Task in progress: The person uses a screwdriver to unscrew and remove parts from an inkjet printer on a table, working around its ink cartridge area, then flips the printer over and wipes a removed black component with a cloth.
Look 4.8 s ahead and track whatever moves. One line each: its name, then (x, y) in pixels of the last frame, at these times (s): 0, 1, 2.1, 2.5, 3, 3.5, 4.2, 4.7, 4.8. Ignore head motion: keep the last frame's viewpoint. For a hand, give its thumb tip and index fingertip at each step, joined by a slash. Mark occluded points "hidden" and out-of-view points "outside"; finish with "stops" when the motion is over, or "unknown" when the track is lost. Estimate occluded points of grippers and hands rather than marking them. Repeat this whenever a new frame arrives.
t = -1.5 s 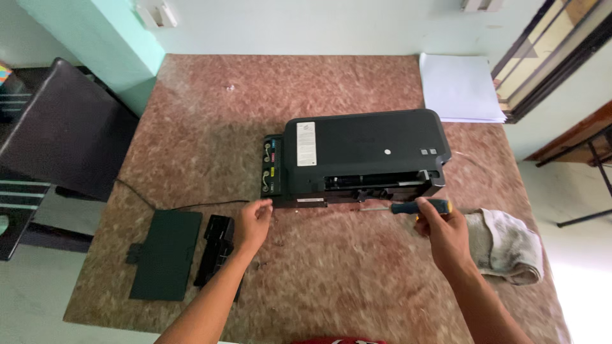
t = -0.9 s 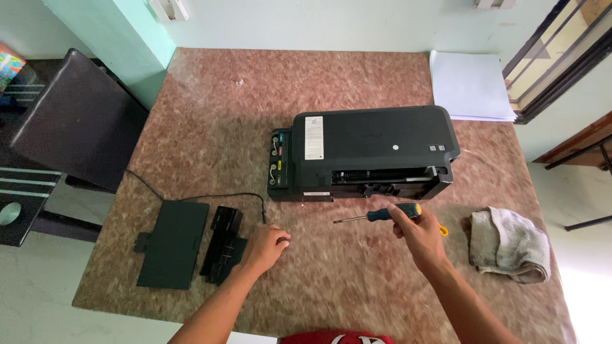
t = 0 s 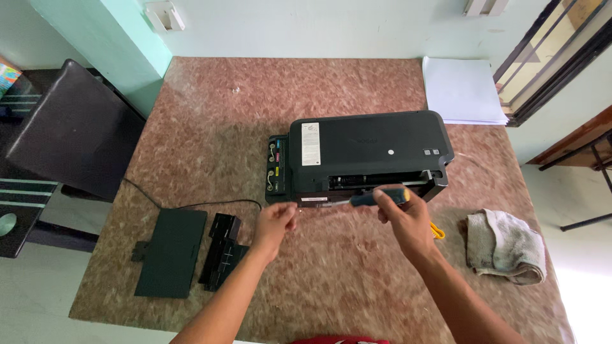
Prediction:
screwdriver with blue and yellow handle: (366, 199) (374, 185) (370, 182) (366, 181) (363, 182) (359, 184) (354, 182) (337, 163) (335, 158)
small metal screw: (296, 208) (320, 184) (318, 179) (317, 178) (317, 180) (320, 183) hidden hidden hidden
left hand: (292, 208)/(297, 206) (313, 181)/(319, 182) (311, 177)/(316, 177) (310, 178)/(314, 179) (312, 180)/(318, 181) (313, 185)/(323, 184) (301, 192)/(305, 187) (309, 183)/(314, 177) (311, 184)/(313, 179)
right hand: (378, 194)/(374, 195) (385, 183)/(384, 180) (379, 180)/(380, 174) (371, 180)/(374, 174) (367, 184)/(371, 176) (362, 186)/(368, 175) (356, 185)/(363, 175) (329, 166)/(339, 158) (326, 162)/(338, 155)

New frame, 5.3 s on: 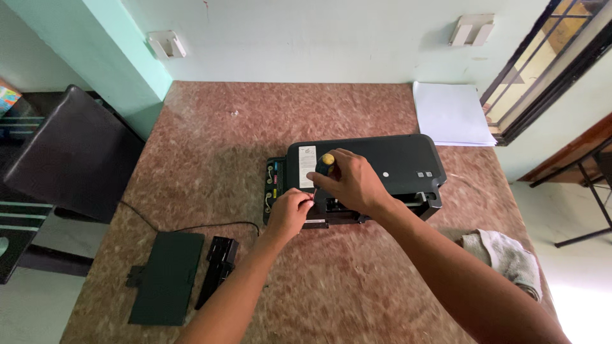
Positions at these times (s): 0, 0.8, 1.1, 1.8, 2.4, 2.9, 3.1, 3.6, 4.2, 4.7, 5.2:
screwdriver with blue and yellow handle: (321, 171) (313, 164) (312, 162) (312, 163) (313, 164) (311, 165) (309, 168) stops
right hand: (311, 177)/(333, 174) (307, 172)/(318, 154) (304, 168)/(314, 144) (311, 163)/(312, 143) (310, 165)/(306, 140) (307, 166)/(307, 142) (307, 169)/(312, 149) (306, 169)/(302, 146) (304, 169)/(304, 147) (301, 173)/(306, 153) (303, 172)/(305, 153)

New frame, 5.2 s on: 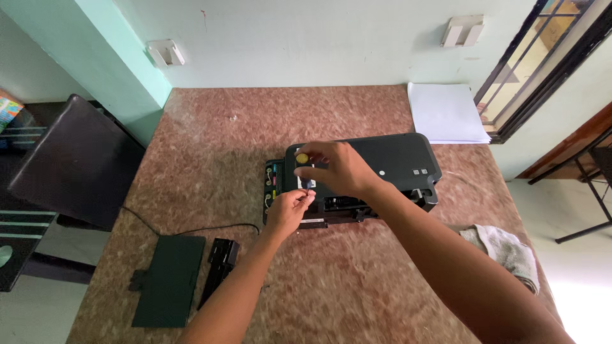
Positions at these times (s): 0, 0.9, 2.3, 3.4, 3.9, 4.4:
right hand: (298, 172)/(300, 154) (302, 172)/(292, 143) (300, 175)/(305, 155) (300, 175)/(292, 154) (301, 179)/(299, 160) (305, 178)/(300, 158)

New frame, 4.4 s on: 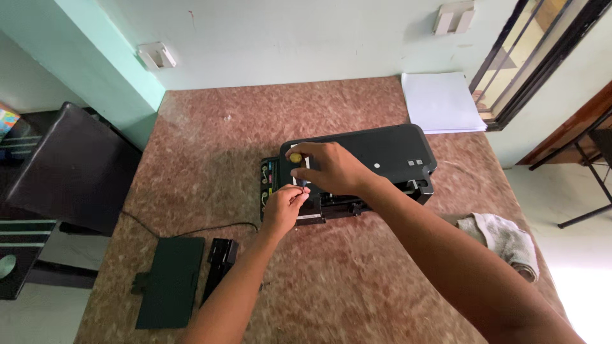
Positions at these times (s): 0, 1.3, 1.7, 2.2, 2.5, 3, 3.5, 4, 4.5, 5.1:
screwdriver with blue and yellow handle: (299, 170) (298, 169) (301, 169) (309, 162) (312, 168) (329, 186) (338, 190) (340, 191) (337, 190) (329, 192)
small metal screw: hidden hidden hidden hidden hidden hidden (293, 256) (314, 236) (317, 229) (314, 228)
left hand: (306, 194)/(306, 191) (304, 195)/(306, 191) (306, 196)/(307, 192) (284, 218)/(284, 216) (274, 266)/(269, 260) (267, 285)/(265, 282) (296, 255)/(291, 255) (312, 238)/(312, 236) (315, 232)/(314, 231) (310, 234)/(311, 230)
right hand: (297, 175)/(293, 155) (292, 178)/(294, 158) (295, 177)/(297, 157) (302, 162)/(310, 148) (304, 169)/(312, 156) (324, 185)/(329, 171) (334, 188)/(337, 176) (339, 187)/(342, 176) (334, 185)/(337, 175) (326, 189)/(333, 180)

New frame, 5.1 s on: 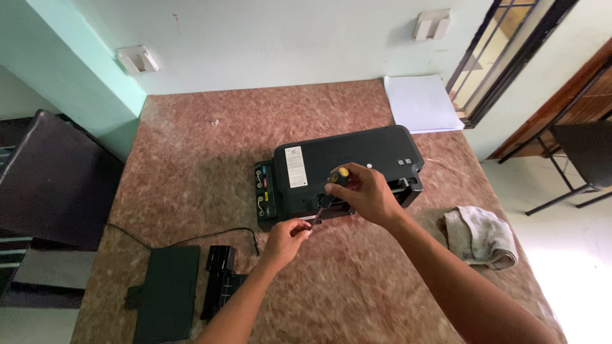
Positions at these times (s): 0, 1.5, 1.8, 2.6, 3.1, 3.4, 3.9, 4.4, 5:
screwdriver with blue and yellow handle: (331, 190) (368, 181) (384, 172) (440, 138) (447, 138) (441, 138) (436, 141) stops
small metal screw: (312, 226) (343, 221) (356, 212) (404, 179) hidden hidden hidden hidden hidden
left hand: (309, 232)/(309, 229) (342, 223)/(344, 221) (355, 213)/(355, 210) (400, 183)/(398, 180) (409, 182)/(408, 177) (409, 180)/(407, 179) (409, 177)/(407, 177) (401, 177)/(403, 178) (400, 178)/(403, 180)
right hand: (328, 187)/(333, 178) (371, 169)/(369, 159) (386, 159)/(386, 148) (440, 126)/(440, 119) (444, 131)/(446, 120) (438, 134)/(439, 123) (432, 140)/(434, 128) stops

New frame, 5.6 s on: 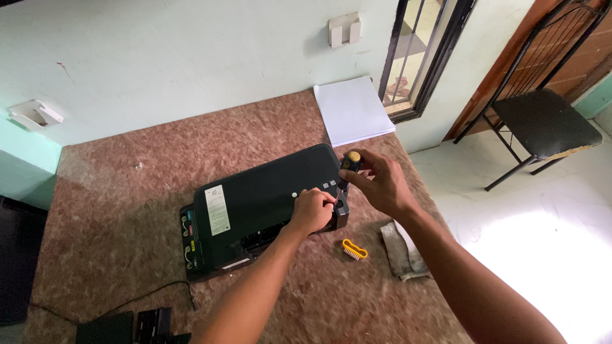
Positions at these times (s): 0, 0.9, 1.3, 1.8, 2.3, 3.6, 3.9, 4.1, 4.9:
screwdriver with blue and yellow handle: (347, 174) (354, 173) (357, 171) (360, 170) (361, 169) (368, 171) stops
right hand: (342, 175)/(346, 156) (350, 171)/(353, 154) (354, 165)/(358, 152) (357, 166)/(360, 153) (360, 164)/(364, 153) (368, 165)/(372, 152) stops

